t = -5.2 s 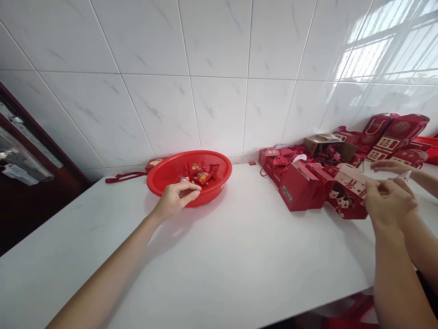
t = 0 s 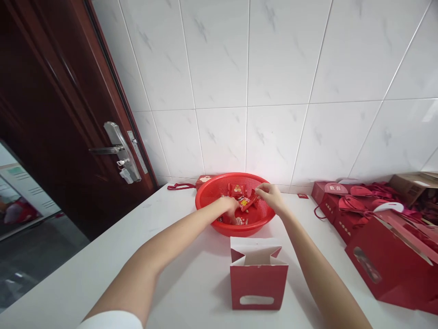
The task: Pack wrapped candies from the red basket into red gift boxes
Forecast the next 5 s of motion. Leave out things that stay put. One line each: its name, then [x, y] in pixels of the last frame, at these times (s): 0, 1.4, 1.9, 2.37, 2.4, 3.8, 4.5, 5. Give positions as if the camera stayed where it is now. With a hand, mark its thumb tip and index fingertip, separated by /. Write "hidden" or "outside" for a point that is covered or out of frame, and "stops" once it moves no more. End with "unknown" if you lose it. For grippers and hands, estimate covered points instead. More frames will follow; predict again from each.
small dark wrapped candy: hidden [235, 197] [250, 187] [251, 187] [251, 187] [259, 193] [263, 190] [260, 189]
right hand: [253, 189]/[255, 194] [252, 194]/[252, 196] [250, 191]/[254, 192] [250, 191]/[259, 195] [250, 191]/[259, 195] [259, 182]/[262, 188] [262, 176]/[260, 186] [246, 190]/[258, 195]

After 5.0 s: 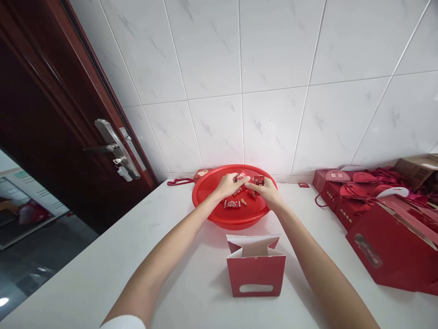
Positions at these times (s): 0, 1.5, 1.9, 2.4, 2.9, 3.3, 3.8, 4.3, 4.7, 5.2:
red plastic basket: [234, 196] [240, 187] [248, 182] [248, 183] [246, 184] [244, 185] [246, 185] stops
small dark wrapped candy: [258, 181] [258, 187] [270, 182] [272, 184] [270, 183] [276, 180] [273, 181] [270, 185] [267, 187] [265, 190]
left hand: [251, 177]/[235, 183] [249, 214]/[247, 188] [247, 198]/[252, 188] [240, 188]/[238, 180] [243, 200]/[242, 197] [241, 200]/[243, 199] [244, 204]/[245, 208] [244, 205]/[243, 210] [247, 206]/[242, 211] [246, 191]/[248, 195]
right hand: [243, 183]/[257, 187] [250, 187]/[253, 187] [261, 179]/[264, 180] [268, 172]/[270, 178] [267, 169]/[266, 175] [275, 167]/[272, 171] [271, 170]/[269, 173] [266, 174]/[268, 177] [262, 175]/[264, 178] [259, 179]/[261, 181]

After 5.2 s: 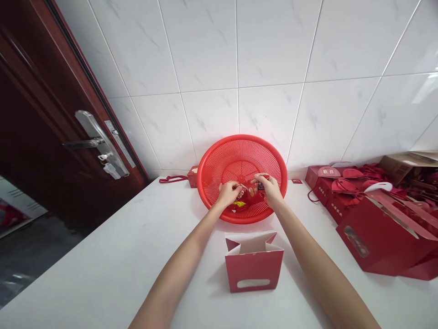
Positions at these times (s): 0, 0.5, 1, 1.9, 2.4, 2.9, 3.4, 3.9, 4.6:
red candy with white round emblem: [241, 193] [240, 188] [245, 185] [246, 178] [244, 176] [245, 177] [246, 184] stops
left hand: [241, 188]/[243, 192] [241, 179]/[242, 183] [247, 180]/[247, 186] [250, 180]/[250, 184] [248, 177]/[245, 188] [251, 180]/[248, 186] [246, 179]/[243, 183] stops
right hand: [254, 176]/[256, 178] [248, 178]/[249, 182] [249, 177]/[253, 182] [251, 175]/[253, 178] [245, 184]/[251, 182] [246, 187]/[252, 182] [250, 182]/[253, 180] stops

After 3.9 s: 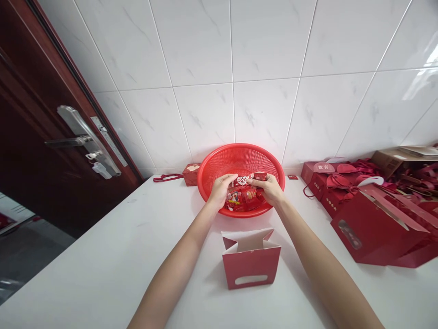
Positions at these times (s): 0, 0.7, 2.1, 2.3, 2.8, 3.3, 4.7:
red plastic basket: [241, 180] [242, 180] [241, 180] [241, 180] [243, 180] [242, 180] [242, 192]
red candy with white round emblem: [242, 180] [244, 181] [241, 187] [240, 189] [240, 187] [242, 184] hidden
left hand: [242, 175]/[237, 179] [244, 177]/[240, 178] [248, 184]/[244, 188] [248, 185]/[243, 188] [244, 181]/[238, 181] [244, 179]/[238, 178] [233, 172]/[223, 182]
right hand: [246, 181]/[252, 182] [247, 182]/[253, 182] [244, 188]/[246, 180] [245, 189]/[247, 180] [252, 179]/[254, 182] [245, 180]/[247, 181] [254, 169]/[255, 174]

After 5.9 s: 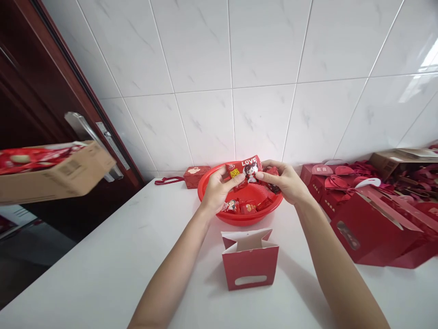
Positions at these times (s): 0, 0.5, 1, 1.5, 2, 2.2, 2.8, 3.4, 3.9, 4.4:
small dark wrapped candy: [274, 187] [282, 199] [287, 197] [283, 193] [278, 192] [269, 190] [269, 192] [269, 193] [278, 196] [281, 197]
red candy with white round emblem: hidden hidden hidden [260, 180] [257, 180] [253, 178] [248, 176] [251, 186] stops
red LOVE cartoon candy packet: [244, 171] [248, 179] [237, 181] [231, 181] hidden hidden hidden hidden hidden hidden
left hand: [249, 175]/[244, 167] [249, 187]/[244, 169] [236, 180]/[233, 173] [231, 178]/[232, 173] [237, 187]/[238, 184] [255, 191]/[253, 191] [251, 184]/[247, 192] [250, 190]/[241, 199] [240, 178]/[236, 190] [241, 178]/[234, 190]
right hand: [255, 176]/[256, 172] [256, 195]/[261, 195] [263, 189]/[256, 175] [259, 179]/[260, 179] [257, 176]/[260, 178] [252, 172]/[256, 174] [253, 163]/[257, 174] [252, 175]/[260, 185] [257, 179]/[265, 186] [257, 187]/[264, 189]

